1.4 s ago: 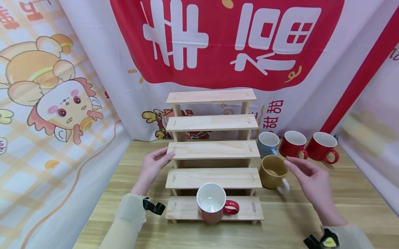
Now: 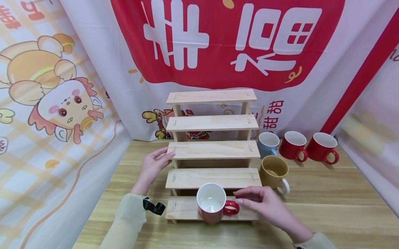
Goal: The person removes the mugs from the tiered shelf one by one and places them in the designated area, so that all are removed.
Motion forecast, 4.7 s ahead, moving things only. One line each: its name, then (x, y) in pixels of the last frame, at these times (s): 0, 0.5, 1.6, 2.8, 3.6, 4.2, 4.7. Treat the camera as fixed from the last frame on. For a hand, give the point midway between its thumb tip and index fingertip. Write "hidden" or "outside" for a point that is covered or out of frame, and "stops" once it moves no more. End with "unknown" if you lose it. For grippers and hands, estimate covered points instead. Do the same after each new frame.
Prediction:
red mug with white interior: (212, 203) (212, 203) (212, 203) (213, 204) (215, 202) (236, 188) (260, 172)
right hand: (232, 197) (227, 202) (226, 204) (227, 202) (230, 202) (254, 192) (281, 179)

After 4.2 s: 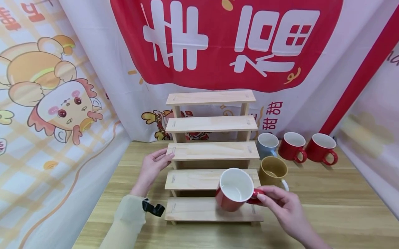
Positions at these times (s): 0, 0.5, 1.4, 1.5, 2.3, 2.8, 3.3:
red mug with white interior: (235, 190) (260, 173) (312, 149) (313, 150) (302, 169) stops
right hand: (253, 193) (281, 180) (328, 159) (328, 160) (310, 176) (305, 179) (325, 170)

